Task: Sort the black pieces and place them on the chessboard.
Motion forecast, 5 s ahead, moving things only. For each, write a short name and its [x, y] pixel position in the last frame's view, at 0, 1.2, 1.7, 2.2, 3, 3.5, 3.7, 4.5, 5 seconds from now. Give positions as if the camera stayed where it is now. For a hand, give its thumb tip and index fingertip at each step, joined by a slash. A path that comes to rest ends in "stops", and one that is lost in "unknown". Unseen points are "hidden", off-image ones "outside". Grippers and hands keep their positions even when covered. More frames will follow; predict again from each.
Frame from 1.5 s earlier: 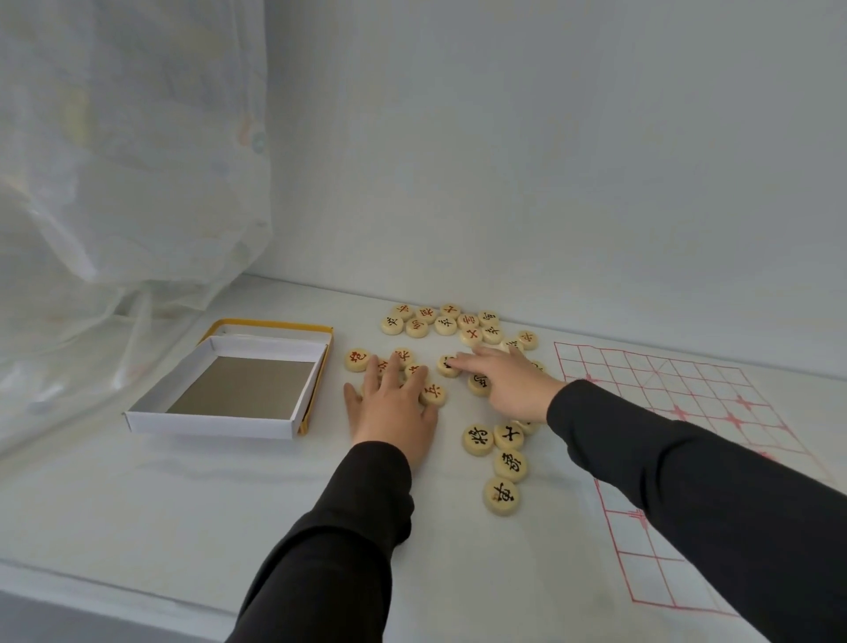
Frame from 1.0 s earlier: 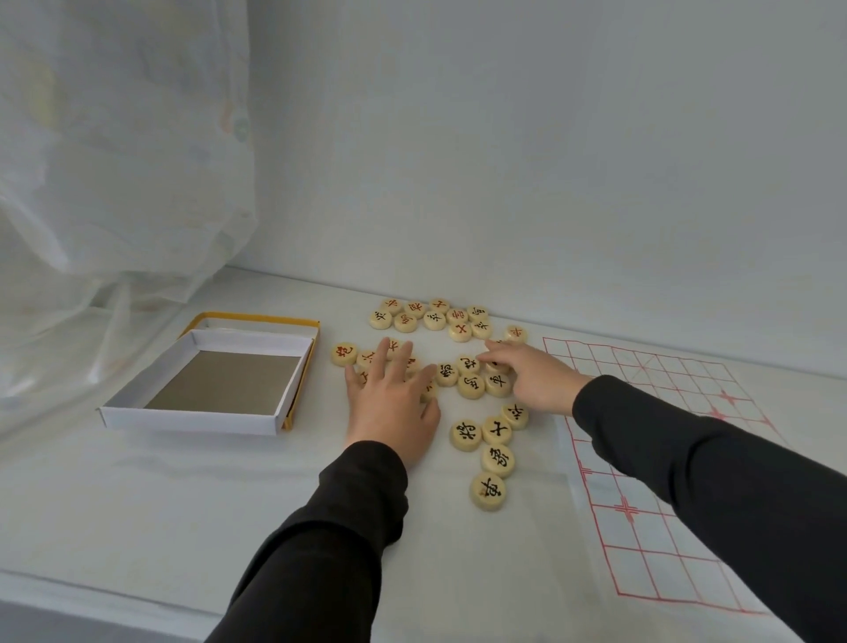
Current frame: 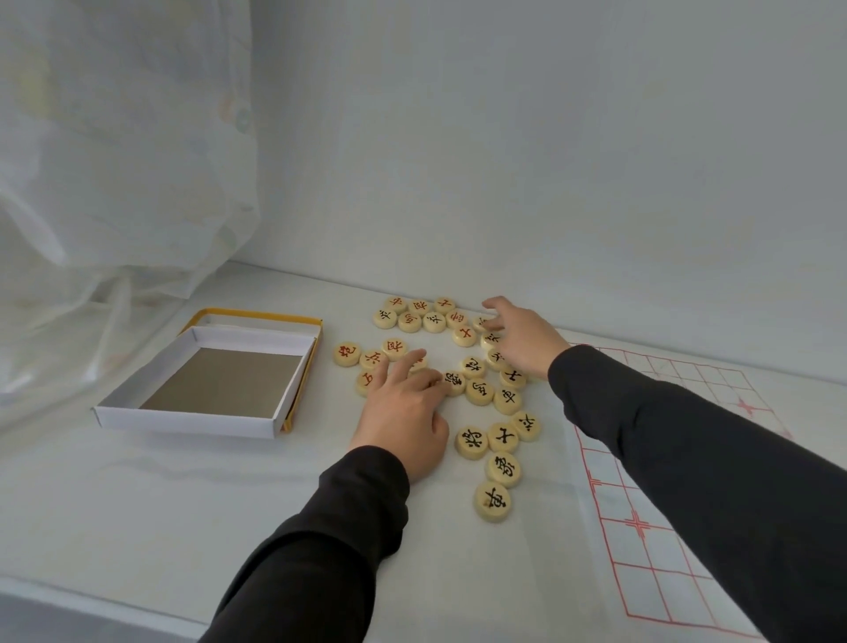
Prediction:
left hand: [437, 400]/[455, 371] [398, 370]/[367, 339] [419, 375]/[393, 338] [419, 362]/[393, 331] [433, 328]/[422, 304] [410, 315]/[398, 293] [410, 312]/[386, 290] [430, 295]/[407, 274] [463, 339]/[446, 297]
right hand: [509, 344]/[483, 304] [429, 333]/[388, 295] [488, 349]/[445, 320] [492, 329]/[462, 298] [525, 333]/[506, 308] [531, 334]/[515, 304] [516, 337]/[501, 305] [497, 329]/[484, 303] [539, 364]/[528, 346]

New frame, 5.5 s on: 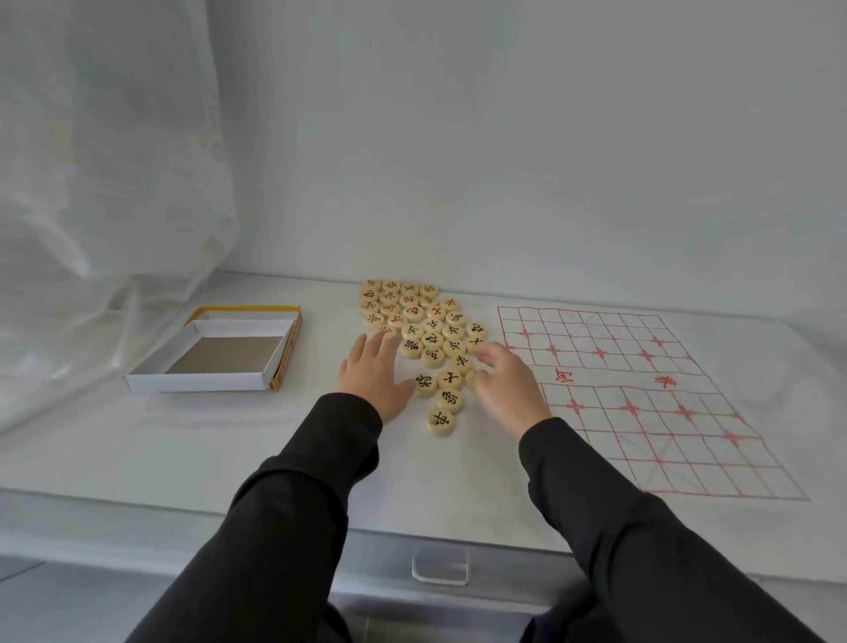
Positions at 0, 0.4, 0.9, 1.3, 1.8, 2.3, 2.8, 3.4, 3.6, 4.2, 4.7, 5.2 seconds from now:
black chariot (車) chess piece: [441, 422] [441, 422] [436, 416] [424, 403] [433, 426] [489, 445] [522, 457] [536, 468] [536, 471] stops
left hand: [412, 374]/[397, 325] [444, 427]/[421, 380] [448, 419]/[425, 398] [435, 409]/[415, 391] [438, 449]/[436, 405] [503, 450]/[482, 430] [542, 461]/[518, 436] [558, 475]/[538, 447] [556, 480]/[538, 448] [558, 483]/[544, 451] [544, 451]/[530, 421] [440, 379]/[436, 360]
right hand: [479, 369]/[470, 340] [490, 413]/[486, 382] [504, 391]/[491, 358] [490, 392]/[467, 351] [520, 410]/[494, 361] [567, 427]/[552, 384] [538, 442]/[553, 390] [570, 422]/[590, 384] [571, 422]/[591, 384] [548, 433]/[562, 386] [555, 406]/[566, 367] [499, 368]/[491, 333]

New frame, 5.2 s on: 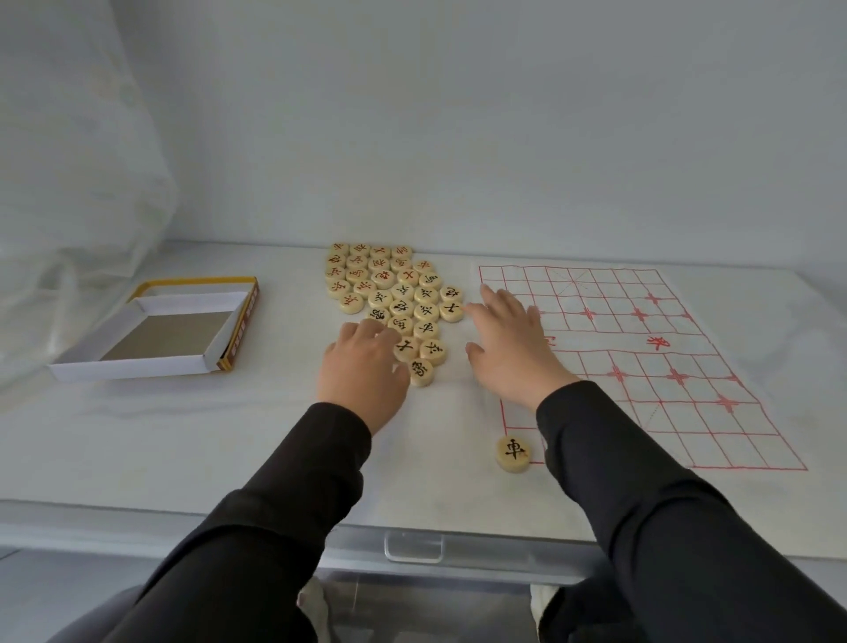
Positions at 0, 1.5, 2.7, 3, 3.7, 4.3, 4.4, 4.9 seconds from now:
black elephant (象) chess piece: [420, 371] [420, 371] [424, 387] [424, 388] [422, 387] [456, 377] [458, 373] [460, 368]
black soldier (卒) chess piece: [433, 351] [437, 364] [498, 368] [499, 367] hidden hidden hidden hidden
black general (將) chess piece: hidden [390, 369] [420, 363] stops
left hand: [403, 352]/[400, 330] [384, 365]/[395, 337] [434, 391]/[433, 335] [432, 397]/[430, 332] [358, 376]/[378, 351] [371, 370]/[380, 360] [375, 370]/[381, 361] [386, 362]/[390, 360]
right hand: [469, 337]/[461, 297] [435, 366]/[418, 334] [500, 372]/[475, 335] [501, 371]/[477, 334] [408, 397]/[410, 366] [458, 383]/[455, 365] [466, 389]/[461, 365] [451, 374]/[438, 340]

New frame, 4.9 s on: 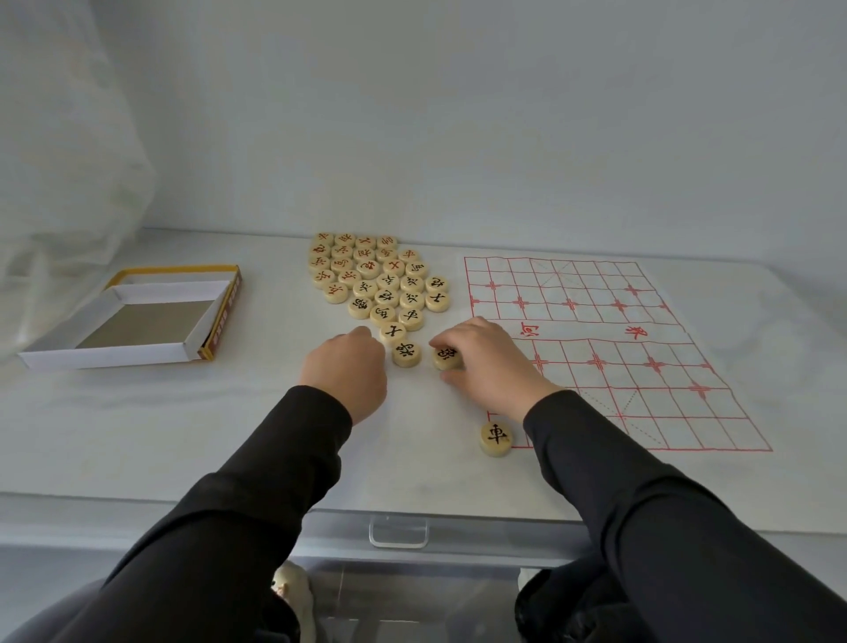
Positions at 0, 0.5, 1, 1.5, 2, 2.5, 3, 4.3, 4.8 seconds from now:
black elephant (象) chess piece: [446, 357] [438, 358] [507, 367] [573, 404] [572, 439] [573, 438] [570, 440] hidden hidden
left hand: [372, 350]/[376, 349] [387, 358]/[391, 362] [459, 391]/[450, 406] [510, 409]/[518, 392] [513, 389]/[512, 391] [523, 367]/[517, 374] [521, 365]/[515, 374] [408, 343]/[400, 292] [418, 342]/[395, 285]
right hand: [437, 362]/[425, 329] [422, 366]/[424, 336] [495, 377]/[486, 347] [566, 416]/[548, 380] [561, 444]/[545, 407] [568, 442]/[546, 402] [563, 443]/[542, 400] [450, 324]/[445, 287] [438, 313]/[423, 285]

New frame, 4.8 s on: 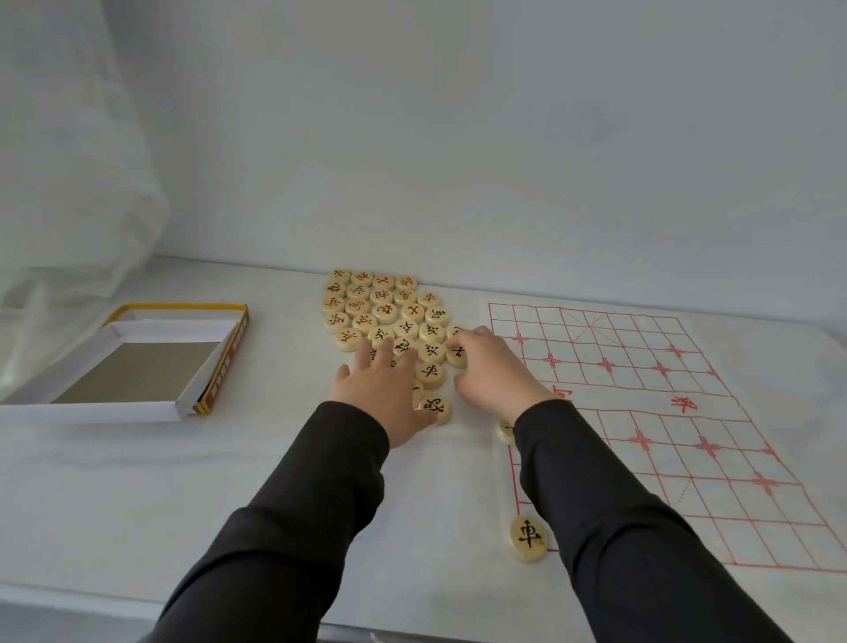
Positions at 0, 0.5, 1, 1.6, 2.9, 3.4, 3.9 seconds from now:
black advisor (士) chess piece: [457, 354] [449, 363] [530, 398] [671, 499] [659, 551] stops
left hand: [437, 405]/[414, 337] [426, 414]/[410, 345] [470, 451]/[471, 381] [595, 513]/[591, 453] [593, 521]/[587, 466] [587, 500]/[571, 458] [472, 441]/[461, 401]
right hand: [460, 372]/[444, 337] [446, 371]/[433, 338] [526, 407]/[508, 354] [670, 512]/[635, 446] [656, 567]/[618, 497] [628, 519]/[608, 467] [534, 440]/[520, 405]

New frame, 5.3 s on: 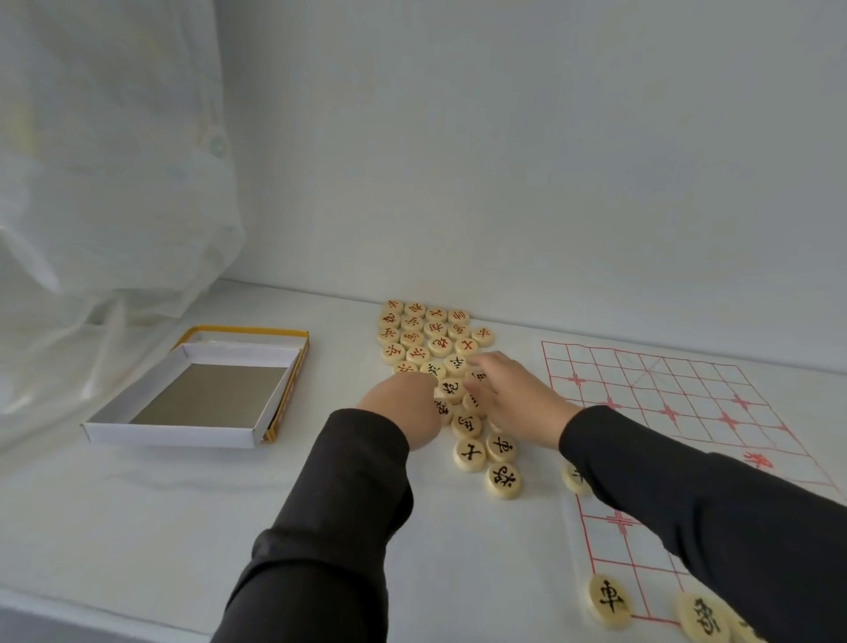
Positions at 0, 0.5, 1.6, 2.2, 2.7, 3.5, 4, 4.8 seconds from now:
black soldier (卒) chess piece: hidden hidden [511, 372] [581, 398] [685, 458] [639, 476] [641, 481] [669, 489]
black soldier (卒) chess piece: hidden hidden hidden [492, 395] [617, 459] [595, 460] [596, 461] [656, 446]
left hand: [422, 399]/[434, 376] [426, 412]/[435, 350] [396, 407]/[400, 387] [505, 397]/[496, 360] [626, 458]/[630, 428] [604, 458]/[609, 428] [604, 456]/[608, 424] [678, 464]/[678, 363]
right hand: [463, 378]/[462, 362] [484, 375]/[459, 341] [499, 356]/[502, 369] [590, 388]/[581, 397] [690, 452]/[683, 431] [640, 460]/[640, 445] [644, 454]/[645, 442] [658, 447]/[655, 454]

